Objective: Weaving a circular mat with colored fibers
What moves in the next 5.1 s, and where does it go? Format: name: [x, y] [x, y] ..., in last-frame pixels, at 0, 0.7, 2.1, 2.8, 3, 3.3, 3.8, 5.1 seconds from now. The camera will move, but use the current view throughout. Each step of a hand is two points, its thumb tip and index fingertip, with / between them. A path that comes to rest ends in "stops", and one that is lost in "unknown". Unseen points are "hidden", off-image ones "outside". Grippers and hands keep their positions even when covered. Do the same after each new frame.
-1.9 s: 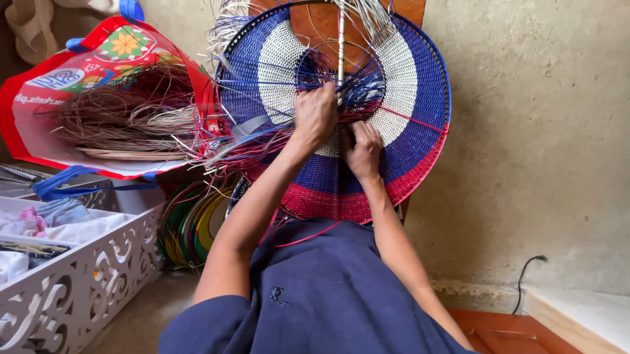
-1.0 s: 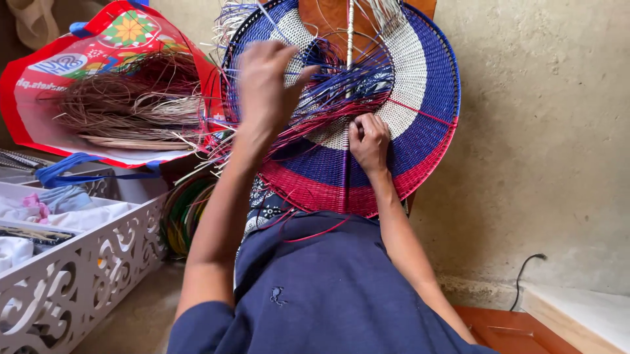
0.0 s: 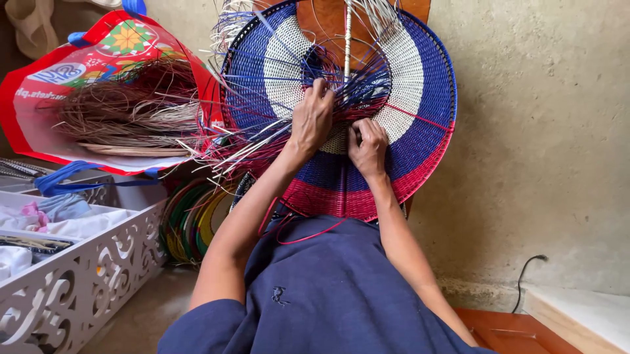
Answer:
circular woven mat with blue, white and red fibers: [339, 104] [338, 104] [341, 105] [347, 94] [349, 93] [347, 98] [351, 79] [353, 103]
left hand: [328, 100]/[327, 98] [245, 140]/[227, 156] [248, 144]/[232, 127] [286, 172]/[254, 154] [266, 161]/[251, 142] [245, 127]/[242, 109] [237, 127]/[221, 93] [275, 122]/[257, 103]
right hand: [349, 129]/[352, 130] [348, 126]/[352, 131] [454, 138]/[455, 139] [268, 98]/[270, 94] [279, 97]/[273, 82] [447, 49]/[450, 37] [486, 67]/[483, 59] [292, 175]/[290, 171]

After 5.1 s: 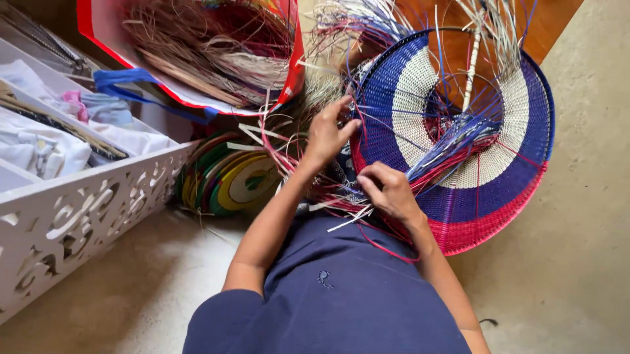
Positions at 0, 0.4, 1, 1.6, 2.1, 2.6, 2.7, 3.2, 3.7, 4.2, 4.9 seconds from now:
circular woven mat with blue, white and red fibers: [451, 140] [444, 127] [449, 133] [453, 135] [458, 135] [464, 137] [466, 139] stops
left hand: [360, 122]/[352, 96] [355, 143]/[342, 116] [362, 144]/[351, 126] [363, 147]/[354, 122] [360, 147]/[351, 121] [356, 147]/[348, 122] [357, 147]/[349, 121] [353, 143]/[349, 123] [339, 129]/[343, 125] [344, 126]/[346, 122] [343, 125]/[345, 125]
right hand: [360, 180]/[359, 176] [360, 130]/[365, 124] [361, 122]/[361, 122] [353, 126]/[354, 123] [354, 121]/[358, 122] [359, 123]/[363, 123] [355, 124]/[358, 125] [358, 126]/[364, 126] [355, 127]/[360, 127] [357, 119]/[360, 118] [353, 123]/[356, 123]

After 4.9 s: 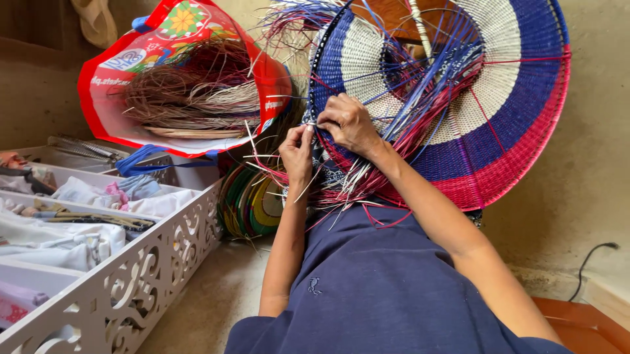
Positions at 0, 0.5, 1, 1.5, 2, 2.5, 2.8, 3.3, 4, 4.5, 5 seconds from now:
circular woven mat with blue, white and red fibers: [439, 86] [439, 83] [437, 91] [438, 91] [438, 86] [440, 88] [442, 89] [446, 89] [443, 88] [435, 87] [426, 86]
left hand: [312, 128]/[315, 127] [309, 129]/[310, 121] [307, 127]/[306, 125] [305, 124]/[304, 124] [305, 124]/[305, 121] [324, 144]/[316, 144] [266, 136]/[283, 130] [245, 129]/[226, 121] [384, 116]/[387, 118] [294, 154]/[297, 154] [301, 109]/[307, 111]
right hand: [317, 124]/[320, 122] [319, 125]/[322, 123] [319, 127]/[324, 124] [320, 129]/[325, 127] [321, 130]/[325, 126] [326, 129]/[328, 120] [337, 110]/[337, 119] [321, 158]/[329, 159] [356, 168]/[350, 130] [360, 120]/[362, 121] [337, 112]/[340, 112]

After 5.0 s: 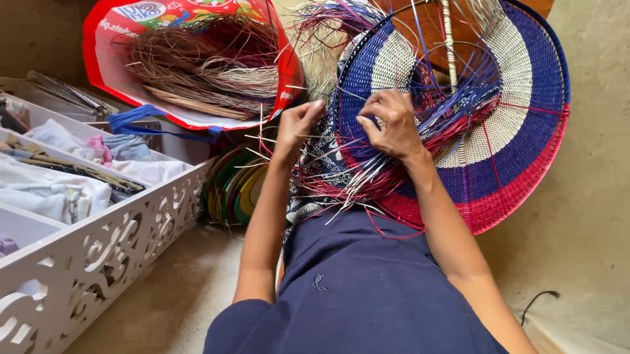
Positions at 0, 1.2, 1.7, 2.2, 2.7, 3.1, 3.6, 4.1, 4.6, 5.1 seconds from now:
circular woven mat with blue, white and red fibers: [451, 113] [456, 109] [457, 108] [455, 108] [455, 107] [453, 107] [453, 106] [459, 106] stops
left hand: [324, 105]/[328, 109] [335, 90]/[336, 96] [337, 90]/[335, 97] [333, 89]/[332, 91] [334, 88]/[333, 88] [332, 85]/[329, 88] [332, 84]/[328, 89] [342, 107]/[340, 85] stops
right hand: [358, 117]/[362, 117] [343, 116]/[348, 109] [343, 115]/[348, 108] [344, 100]/[345, 96] [343, 98]/[346, 97] [341, 100]/[344, 94] [342, 101]/[344, 99] [348, 99]/[355, 104] [347, 109]/[346, 110] [362, 90]/[362, 95]

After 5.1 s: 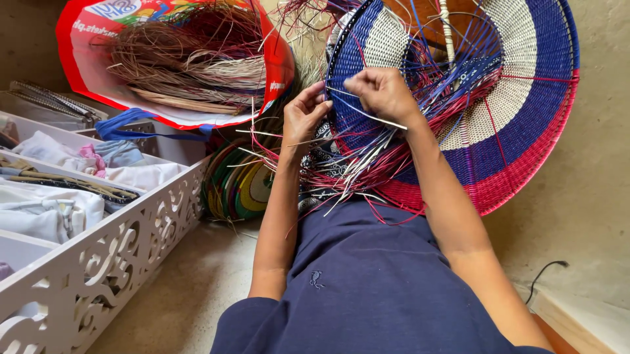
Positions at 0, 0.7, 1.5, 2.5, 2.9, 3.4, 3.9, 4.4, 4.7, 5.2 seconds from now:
circular woven mat with blue, white and red fibers: [453, 90] [456, 92] [455, 93] [455, 92] [458, 95] [464, 94] [460, 92] [460, 94] [459, 105] [411, 78]
left hand: [331, 103]/[322, 82] [331, 104]/[326, 85] [325, 86]/[326, 84] [268, 128]/[264, 149] [334, 83]/[338, 77] [349, 61]/[343, 69] [234, 63]/[234, 64] [188, 83]/[185, 85] [293, 102]/[285, 94] [287, 98]/[284, 70]
right hand: [347, 85]/[348, 90] [343, 108]/[346, 105] [334, 97]/[336, 95] [347, 92]/[346, 88] [366, 84]/[364, 76] [382, 82]/[382, 92] [371, 87]/[379, 97] [416, 85]/[421, 89] [436, 97]/[445, 77] [543, 159]/[548, 153]

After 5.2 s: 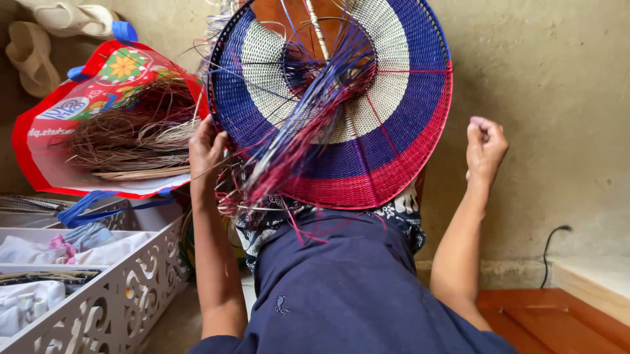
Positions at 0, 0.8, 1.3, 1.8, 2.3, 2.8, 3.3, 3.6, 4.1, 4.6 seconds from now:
circular woven mat with blue, white and red fibers: [330, 88] [331, 92] [332, 77] outside outside [336, 93] [310, 108] [313, 98] [309, 94] [294, 92]
left hand: [226, 136]/[216, 113] [274, 184]/[259, 134] [221, 240]/[217, 240] [282, 181]/[273, 157] [318, 176]/[318, 149] [274, 161]/[268, 155] [221, 151]/[216, 137] [228, 159]/[228, 156] [286, 197]/[281, 184] [284, 198]/[284, 186]
right hand: [472, 124]/[474, 118] [366, 185]/[348, 153] [363, 174]/[342, 142] [561, 84]/[543, 91] [563, 131]/[555, 96] [423, 160]/[423, 154] [518, 179]/[552, 172] [449, 123]/[448, 116] [419, 103]/[427, 91] [390, 125]/[402, 114]

